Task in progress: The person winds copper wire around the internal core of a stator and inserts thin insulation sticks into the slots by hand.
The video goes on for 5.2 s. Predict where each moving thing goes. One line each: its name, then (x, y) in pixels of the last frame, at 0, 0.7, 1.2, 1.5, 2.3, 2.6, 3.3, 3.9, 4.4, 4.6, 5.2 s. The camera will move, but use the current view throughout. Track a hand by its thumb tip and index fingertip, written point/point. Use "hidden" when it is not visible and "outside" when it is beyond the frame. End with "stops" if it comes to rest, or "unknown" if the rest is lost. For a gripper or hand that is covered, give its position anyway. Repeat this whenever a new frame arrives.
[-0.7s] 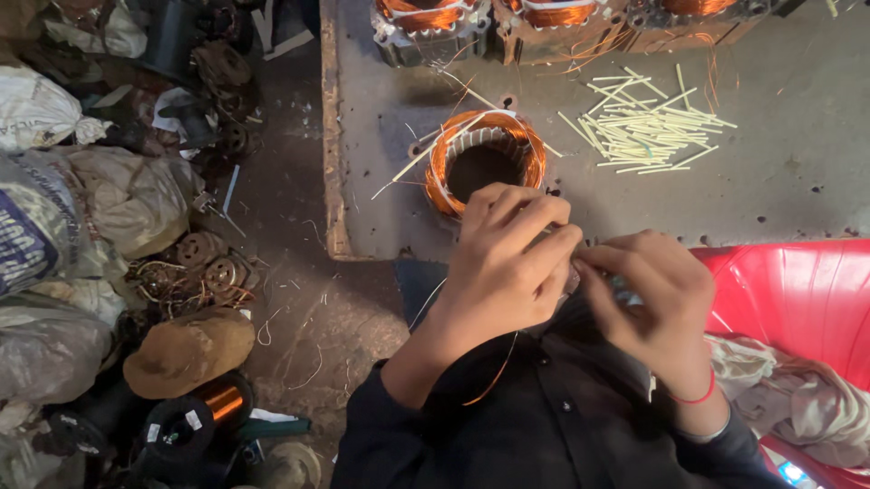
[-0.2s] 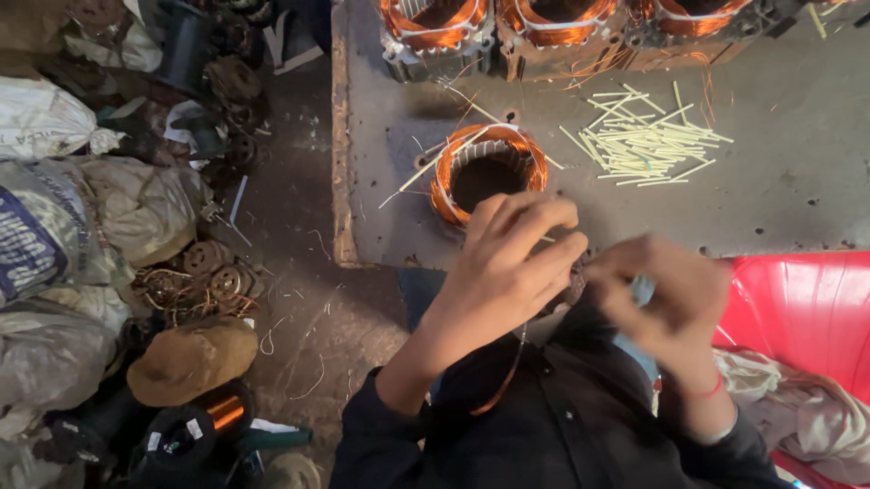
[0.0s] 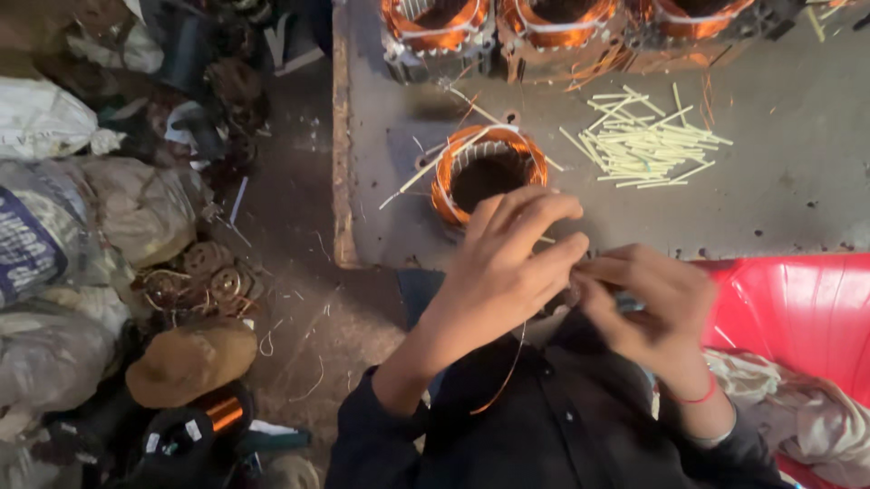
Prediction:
thin pale yellow insulation sleeve: hidden hidden hidden hidden hidden hidden hidden hidden (780, 186) (717, 261) (680, 312)
left hand: (565, 268)/(580, 237) (567, 274)/(580, 247) (568, 263)/(583, 240) (556, 252)/(554, 216) (532, 233)/(531, 197) (468, 177)/(466, 167) (431, 240)/(421, 195) (505, 321)/(501, 309) (629, 366)/(654, 347) (626, 433)/(610, 425) (593, 321)/(594, 303)
right hand: (584, 264)/(585, 255) (587, 268)/(592, 260) (595, 294)/(594, 279) (820, 140)/(837, 122) (635, 257)/(648, 259) (593, 265)/(602, 258) (555, 281)/(566, 252) (715, 168)/(701, 170) (763, 202)/(787, 195) (702, 272)/(711, 271) (703, 318)/(678, 310)

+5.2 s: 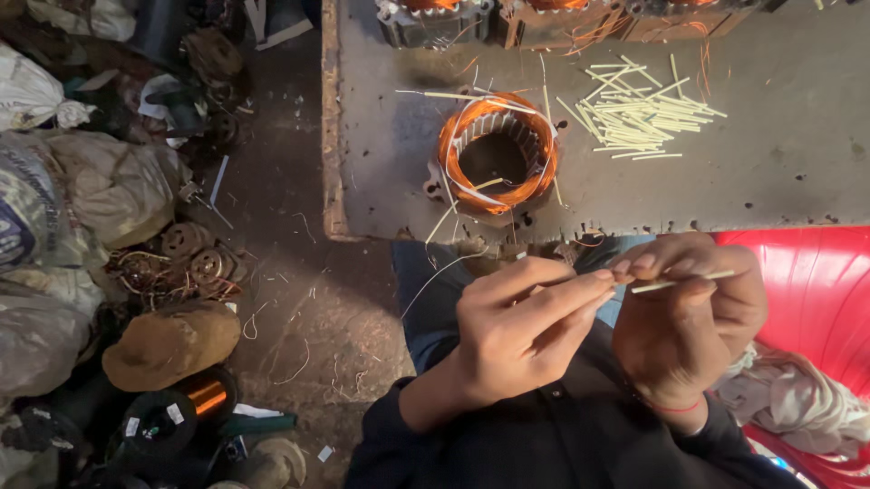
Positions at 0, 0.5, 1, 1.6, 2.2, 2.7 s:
thin pale yellow insulation sleeve: (682, 281) (679, 268) (651, 283) (632, 302) (685, 420) (658, 356)
left hand: (596, 292)/(599, 271) (605, 291)/(611, 271) (597, 318)/(589, 265) (583, 319)/(572, 290) (633, 376)/(664, 371) (612, 318)/(623, 312)
right hand: (706, 286)/(680, 280) (696, 271)/(672, 280) (665, 299)/(643, 285) (654, 318)/(628, 309) (699, 393)/(708, 380) (670, 366)/(672, 346)

